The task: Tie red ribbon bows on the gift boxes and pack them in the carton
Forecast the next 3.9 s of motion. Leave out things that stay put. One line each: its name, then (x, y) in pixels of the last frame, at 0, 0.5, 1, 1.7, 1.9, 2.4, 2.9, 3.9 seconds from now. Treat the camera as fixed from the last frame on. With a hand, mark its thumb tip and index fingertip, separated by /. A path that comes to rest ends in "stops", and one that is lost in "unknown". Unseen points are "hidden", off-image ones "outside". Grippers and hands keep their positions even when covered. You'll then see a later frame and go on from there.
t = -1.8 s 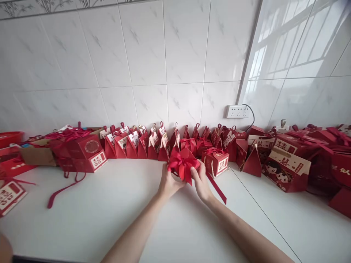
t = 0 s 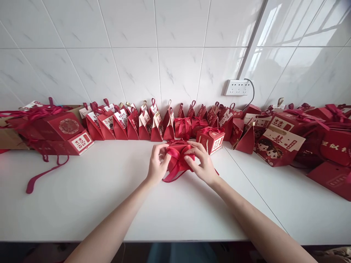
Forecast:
red gift box with petal top and ribbon bow: (179, 159) (176, 157) (178, 157) (176, 155) (176, 156) (176, 155) (175, 156) (170, 155)
left hand: (170, 152)/(168, 148) (164, 149)/(164, 147) (168, 150)/(163, 158) (163, 150)/(160, 158) (164, 151)/(161, 157) (175, 157)/(168, 148) (175, 159)/(164, 146) (170, 160)/(155, 146)
right hand: (185, 158)/(184, 156) (186, 151)/(189, 154) (188, 151)/(193, 160) (190, 149)/(187, 156) (190, 150)/(188, 157) (184, 156)/(184, 145) (175, 171)/(184, 182) (169, 181)/(169, 170)

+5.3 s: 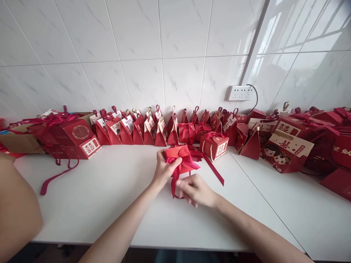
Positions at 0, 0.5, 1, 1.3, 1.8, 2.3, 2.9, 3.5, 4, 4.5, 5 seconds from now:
left hand: (180, 157)/(168, 152) (182, 163)/(170, 152) (181, 160)/(169, 154) (181, 160)/(169, 153) (186, 166)/(173, 152) (183, 165)/(179, 159) (178, 159)/(176, 164) (175, 156)/(172, 161) (174, 156)/(171, 161) (175, 155)/(172, 161) (173, 152)/(171, 157)
right hand: (177, 176)/(182, 194) (187, 168)/(199, 174) (188, 171)/(200, 175) (191, 176)/(202, 178) (194, 158)/(202, 166) (191, 159)/(195, 165) (193, 155)/(197, 163) (193, 155)/(195, 162) (194, 156)/(200, 164) (195, 155)/(199, 163) (190, 180)/(190, 145)

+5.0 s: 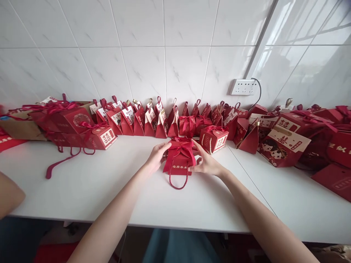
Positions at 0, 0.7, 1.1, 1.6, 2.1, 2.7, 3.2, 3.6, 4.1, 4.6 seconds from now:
red gift box with petal top and ribbon bow: (179, 156) (189, 143) (188, 145) (183, 154) (183, 151) (184, 152) (181, 154) (182, 153) stops
left hand: (172, 143)/(170, 148) (182, 153)/(174, 138) (180, 151)/(172, 140) (164, 142)/(171, 141) (175, 148)/(170, 152) (177, 152)/(172, 157) (171, 147)/(169, 153) (172, 149)/(170, 154) (173, 149)/(172, 152) (170, 144)/(169, 147)
right hand: (188, 170)/(189, 137) (204, 143)/(190, 142) (203, 141)/(186, 146) (191, 164)/(191, 142) (196, 165)/(188, 142) (200, 145)/(196, 151) (193, 151)/(198, 157) (194, 150)/(199, 156) (188, 164)/(195, 135) (188, 165)/(195, 135)

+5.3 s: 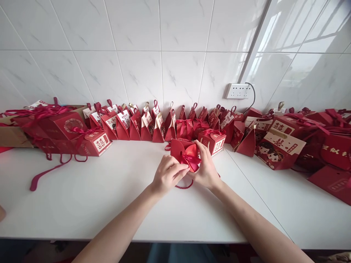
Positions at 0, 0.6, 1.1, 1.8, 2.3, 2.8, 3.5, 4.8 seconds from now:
red gift box with petal top and ribbon bow: (185, 154) (185, 156) (183, 158) (191, 153) (193, 150) (188, 158) (188, 155) (186, 155)
left hand: (186, 167)/(188, 168) (188, 174)/(191, 175) (169, 149)/(168, 151) (181, 161)/(176, 143) (174, 162)/(174, 143) (169, 159)/(174, 141) (174, 154)/(172, 149) (182, 168)/(185, 172)
right hand: (184, 167)/(195, 140) (183, 171)/(201, 142) (186, 170)/(194, 141) (206, 147)/(189, 148) (200, 154)/(200, 141) (186, 173)/(198, 145) (186, 168)/(196, 142) (186, 169)/(197, 144)

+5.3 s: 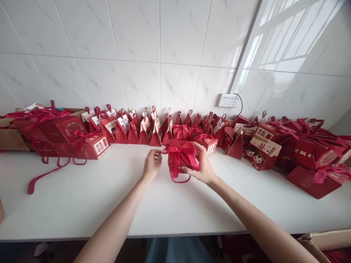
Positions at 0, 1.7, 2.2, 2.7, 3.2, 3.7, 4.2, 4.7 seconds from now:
red gift box with white label, gold lettering and bow: (95, 146) (95, 146) (95, 146) (95, 146) (95, 146) (99, 144) (137, 147) (179, 155)

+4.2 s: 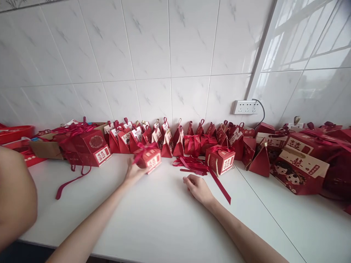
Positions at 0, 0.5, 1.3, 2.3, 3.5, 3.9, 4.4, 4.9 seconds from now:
red gift box with white label, gold lettering and bow: (148, 158) (190, 169) (192, 172) (195, 167) (197, 167) (189, 170) (189, 168) (189, 171)
left hand: (149, 166)/(141, 155) (185, 182)/(184, 158) (183, 164)/(178, 164) (193, 177)/(191, 181) (183, 166)/(184, 165) (184, 170)/(179, 155) (185, 168)/(183, 156) (183, 168)/(180, 162)
right hand: (185, 176)/(187, 185) (204, 170)/(201, 164) (198, 174)/(200, 163) (202, 169)/(209, 161) (196, 179)/(205, 155) (193, 182)/(198, 158) (199, 172)/(202, 176) (201, 168)/(206, 179)

